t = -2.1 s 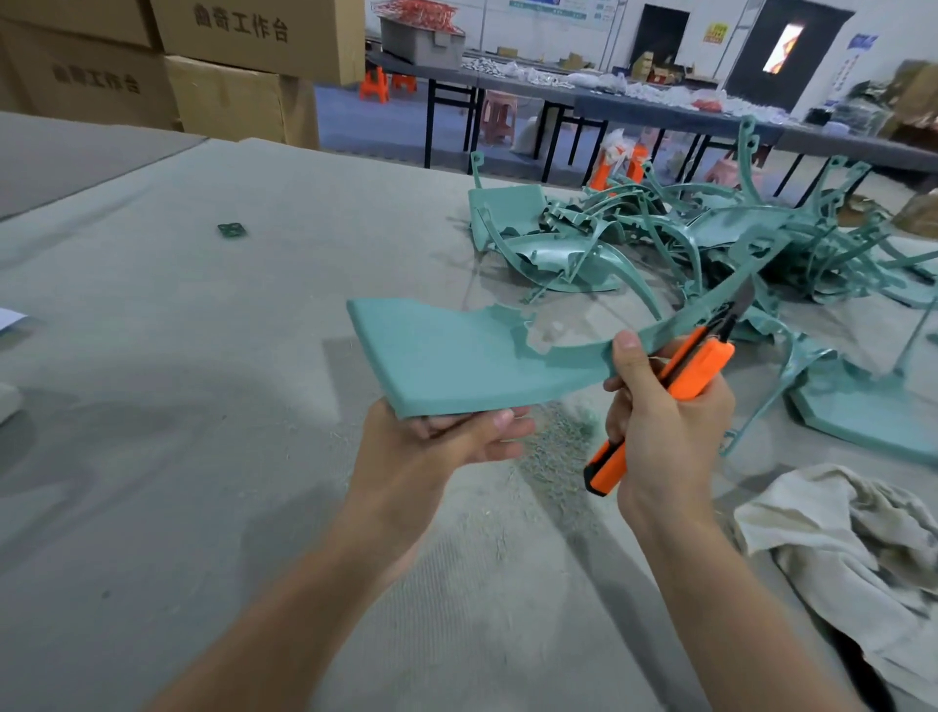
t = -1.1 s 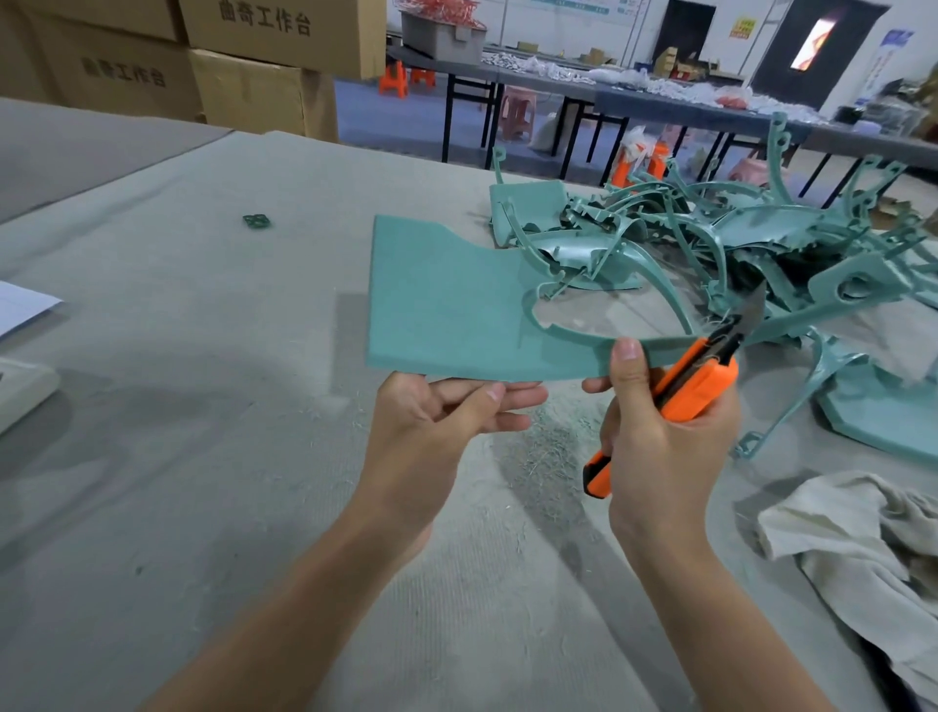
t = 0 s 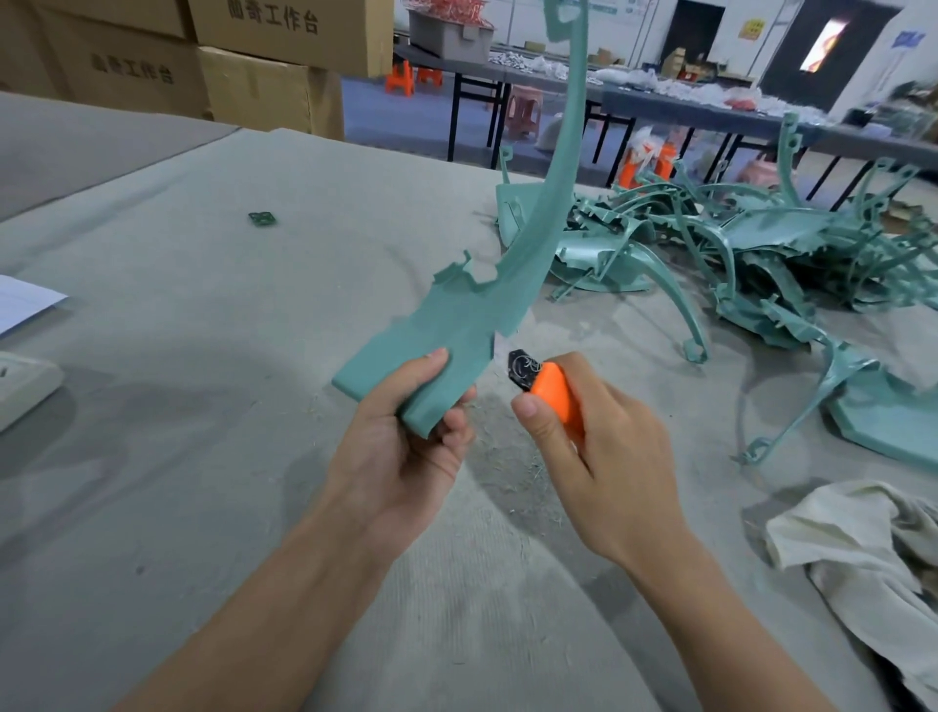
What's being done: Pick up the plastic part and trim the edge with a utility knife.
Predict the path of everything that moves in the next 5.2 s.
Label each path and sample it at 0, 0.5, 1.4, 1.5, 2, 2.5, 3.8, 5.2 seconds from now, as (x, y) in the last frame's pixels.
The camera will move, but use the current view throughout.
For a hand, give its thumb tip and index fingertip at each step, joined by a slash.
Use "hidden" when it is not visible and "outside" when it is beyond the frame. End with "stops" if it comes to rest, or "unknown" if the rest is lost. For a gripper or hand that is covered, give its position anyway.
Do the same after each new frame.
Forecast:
teal plastic part with long curved arm: (462, 320) (481, 334) (503, 318) (501, 312) (504, 309) (503, 308) (505, 335) (501, 313)
orange utility knife: (557, 399) (631, 362) (659, 404) (662, 401) (667, 401) (660, 398) (631, 376) (654, 402)
left hand: (455, 354)/(450, 367) (471, 373)/(464, 380) (503, 377)/(512, 362) (503, 377)/(509, 362) (512, 380)/(508, 353) (518, 380)/(509, 360) (497, 393)/(480, 394) (512, 379)/(509, 356)
right hand: (522, 390)/(548, 404) (595, 337)/(610, 367) (597, 365)/(593, 382) (594, 375)/(593, 374) (591, 369)/(599, 380) (599, 381)/(599, 398) (582, 344)/(608, 399) (585, 369)/(592, 396)

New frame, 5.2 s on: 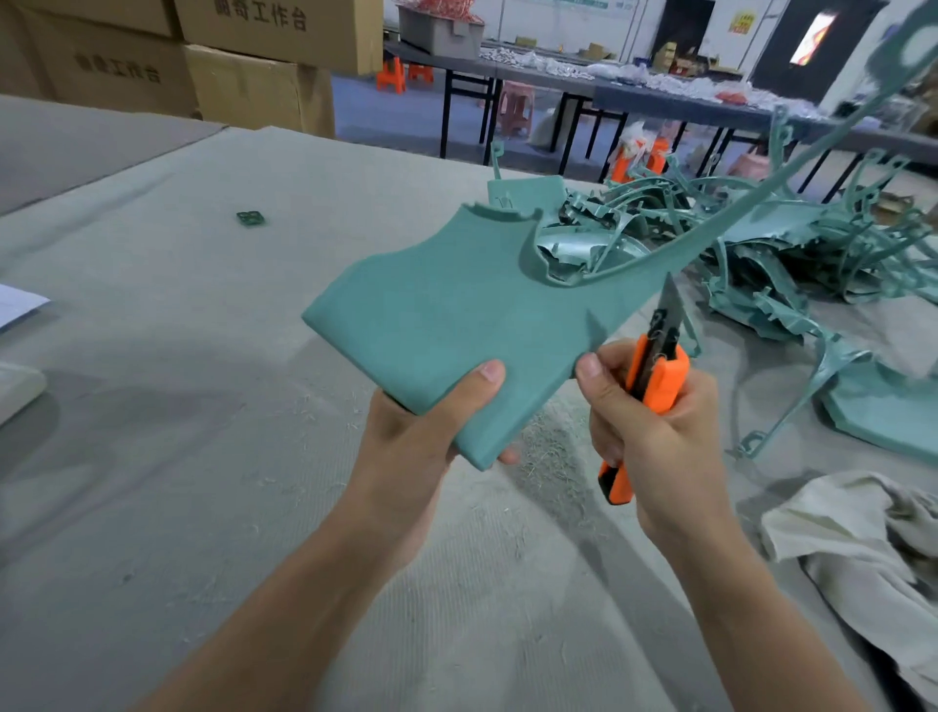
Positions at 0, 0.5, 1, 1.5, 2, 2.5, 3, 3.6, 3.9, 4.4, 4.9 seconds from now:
teal plastic part with long curved arm: (494, 308) (467, 298) (475, 299) (487, 308) (483, 307) (483, 311) (494, 320) (483, 327) (479, 326) (504, 340) (474, 329)
orange utility knife: (651, 396) (680, 374) (606, 372) (611, 371) (607, 374) (621, 440) (630, 451) (617, 454) (617, 455) (612, 459) (599, 456)
left hand: (506, 375)/(502, 352) (481, 363)/(471, 333) (488, 362)/(487, 342) (483, 373)/(467, 401) (481, 370)/(469, 387) (489, 374)/(488, 405) (495, 380)/(475, 413) (491, 386)/(486, 414) (496, 384)/(502, 399) (502, 401)/(477, 441) (496, 389)/(501, 412)
right hand: (580, 364)/(587, 391) (608, 344)/(609, 367) (578, 351)/(577, 380) (586, 345)/(584, 383) (578, 348)/(576, 385) (619, 331)/(542, 372) (608, 342)/(558, 394) (593, 350)/(539, 391) (588, 352)/(539, 397) (585, 358)/(544, 394) (579, 360)/(516, 382)

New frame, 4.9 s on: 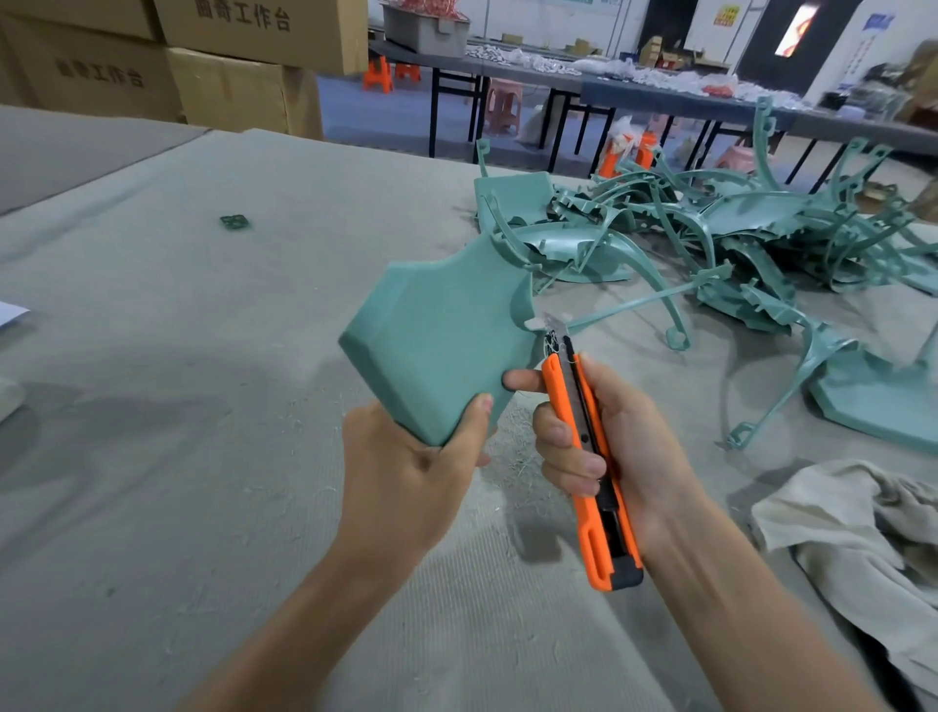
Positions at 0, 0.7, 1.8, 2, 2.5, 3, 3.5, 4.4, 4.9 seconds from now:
teal plastic part with long curved arm: (457, 329) (441, 320) (456, 330) (443, 320) (458, 324) (467, 325) (524, 355) (536, 366) (542, 375)
orange utility knife: (586, 452) (607, 435) (659, 393) (598, 375) (575, 392) (612, 377) (638, 394) (655, 401) (639, 391)
left hand: (481, 389)/(486, 411) (461, 378)/(458, 363) (472, 387)/(473, 375) (464, 380)/(461, 389) (467, 379)/(437, 428) (456, 389)/(427, 454) (504, 417)/(446, 477) (503, 421)/(450, 461) (504, 427)/(459, 480)
right hand: (564, 357)/(502, 381) (609, 325)/(529, 358) (598, 336)/(602, 355) (569, 355)/(580, 404) (542, 374)/(563, 401) (571, 354)/(587, 382) (566, 361)/(572, 364) (574, 373)/(583, 381) (567, 385)/(586, 395)

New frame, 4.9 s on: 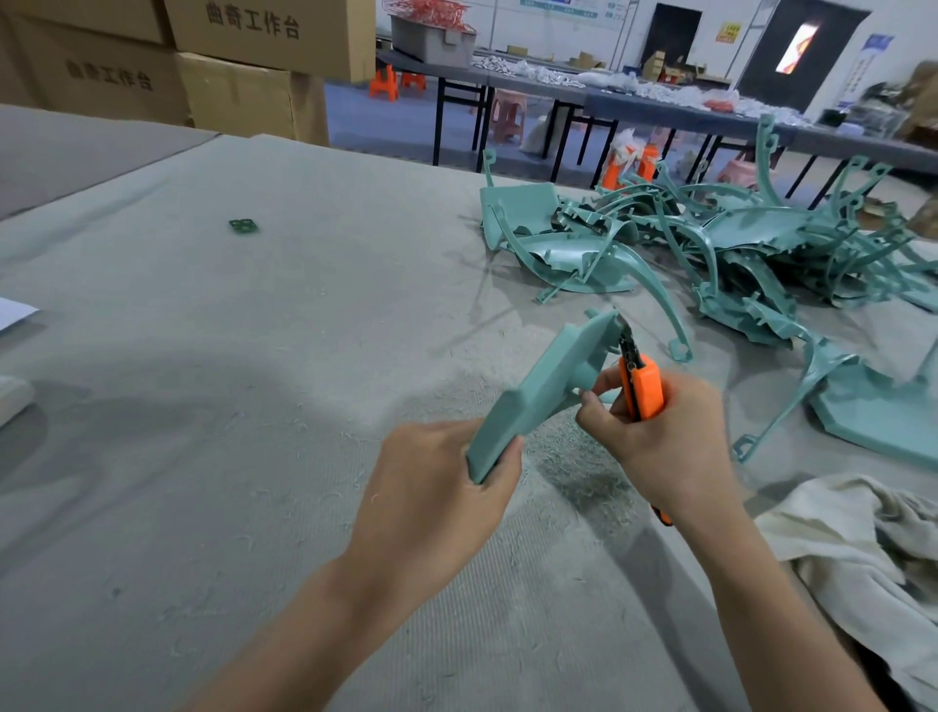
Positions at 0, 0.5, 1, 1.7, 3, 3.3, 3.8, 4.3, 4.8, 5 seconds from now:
teal plastic part with long curved arm: (550, 385) (513, 361) (455, 339) (469, 324) (446, 324) (450, 324) (455, 325) (455, 325) (455, 330) (455, 334)
orange utility knife: (645, 402) (626, 397) (653, 393) (583, 388) (662, 374) (586, 388) (584, 391) (604, 383) (654, 372) (681, 373)
left hand: (511, 435)/(467, 487) (508, 414)/(475, 456) (473, 392)/(475, 388) (486, 385)/(485, 421) (471, 389)/(482, 414) (472, 386)/(477, 408) (476, 386)/(481, 414) (480, 387)/(483, 410) (477, 392)/(485, 429) (471, 393)/(481, 429)
right hand: (573, 395)/(592, 404) (584, 395)/(593, 403) (599, 361)/(609, 389) (559, 373)/(579, 413) (627, 349)/(652, 374) (554, 372)/(580, 407) (550, 368)/(580, 414) (570, 360)/(596, 401) (623, 348)/(652, 380) (651, 343)/(684, 375)

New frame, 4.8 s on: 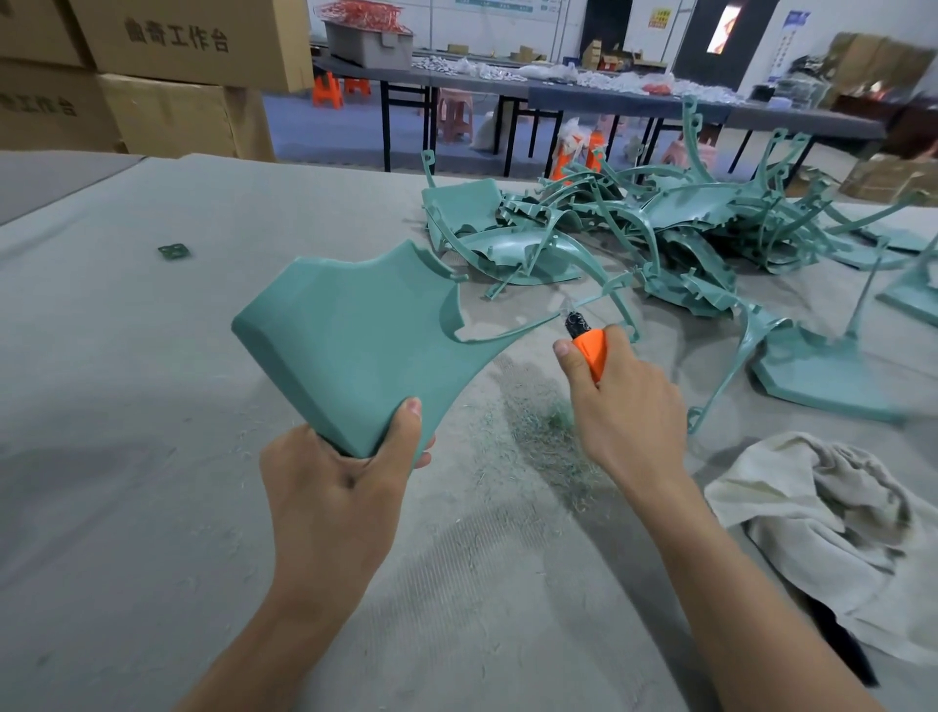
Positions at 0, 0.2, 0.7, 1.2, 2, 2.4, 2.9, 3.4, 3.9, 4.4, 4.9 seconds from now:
teal plastic part with long curved arm: (384, 339) (385, 343) (384, 346) (412, 353) (397, 360) (409, 360) (419, 362) (426, 346) (398, 368) (404, 367) (421, 380)
orange utility knife: (595, 357) (621, 355) (611, 358) (639, 360) (663, 353) (649, 369) (664, 355) (686, 346) (614, 374) (494, 420) (504, 399)
left hand: (414, 399)/(425, 436) (409, 401)/(422, 436) (407, 397)/(412, 417) (418, 404)/(416, 443) (405, 405)/(410, 418) (413, 409)/(416, 423) (424, 415)/(421, 435) (433, 398)/(426, 393) (378, 392)/(383, 367) (386, 411)/(384, 348) (389, 428)/(399, 357)
right hand: (563, 337)/(596, 365) (590, 329)/(625, 356) (584, 353)/(600, 288) (637, 366)/(635, 366) (601, 349)/(620, 314) (609, 365)/(621, 360) (625, 347)/(647, 364) (657, 334)/(666, 323) (498, 357)/(477, 407) (444, 401)/(488, 457) (461, 370)/(509, 430)

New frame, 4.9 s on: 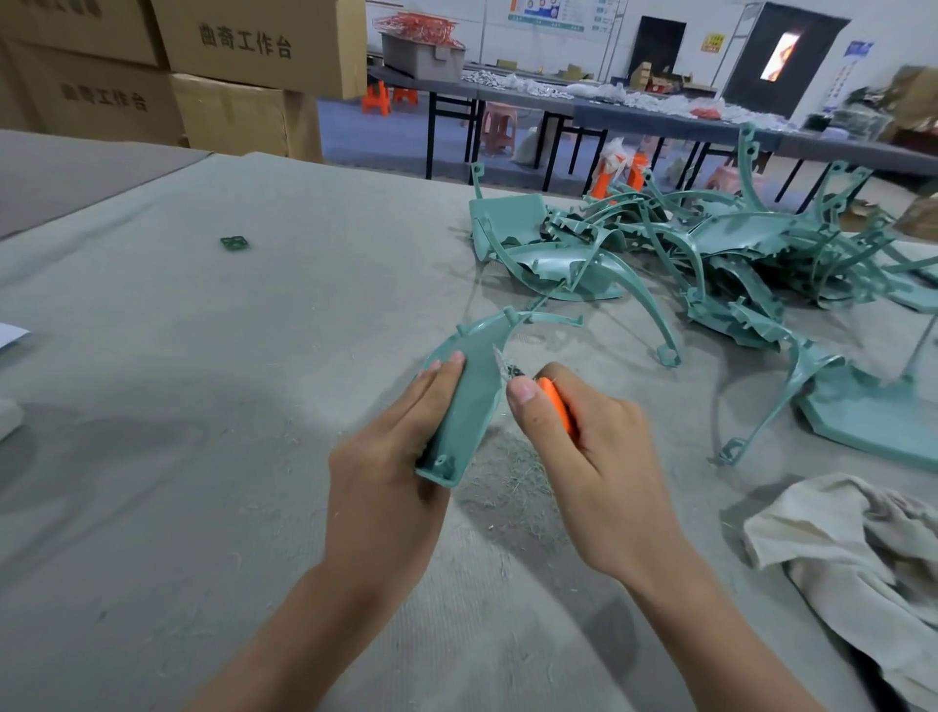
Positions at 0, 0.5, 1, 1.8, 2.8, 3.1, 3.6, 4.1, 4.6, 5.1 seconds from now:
teal plastic part with long curved arm: (471, 385) (485, 389) (492, 396) (514, 412) (451, 368) (467, 368) (496, 380) (537, 399) (438, 346) (428, 341)
orange utility knife: (555, 410) (576, 393) (594, 388) (645, 412) (637, 408) (628, 414) (625, 403) (687, 396) (586, 415) (523, 454)
left hand: (438, 428)/(451, 360) (448, 429)/(464, 360) (442, 447)/(471, 365) (465, 459)/(500, 374) (446, 380)/(439, 377) (472, 388)/(474, 390) (482, 403)/(448, 443) (523, 441)/(491, 471) (388, 412)/(399, 332) (388, 408)/(389, 331)
right hand: (517, 378)/(556, 441) (541, 356)/(567, 416) (551, 344)/(587, 408) (578, 351)/(575, 359) (569, 395)/(588, 415) (564, 360)/(571, 405) (559, 368)/(560, 319) (605, 352)/(620, 356) (548, 383)/(528, 406) (456, 435)/(513, 472)

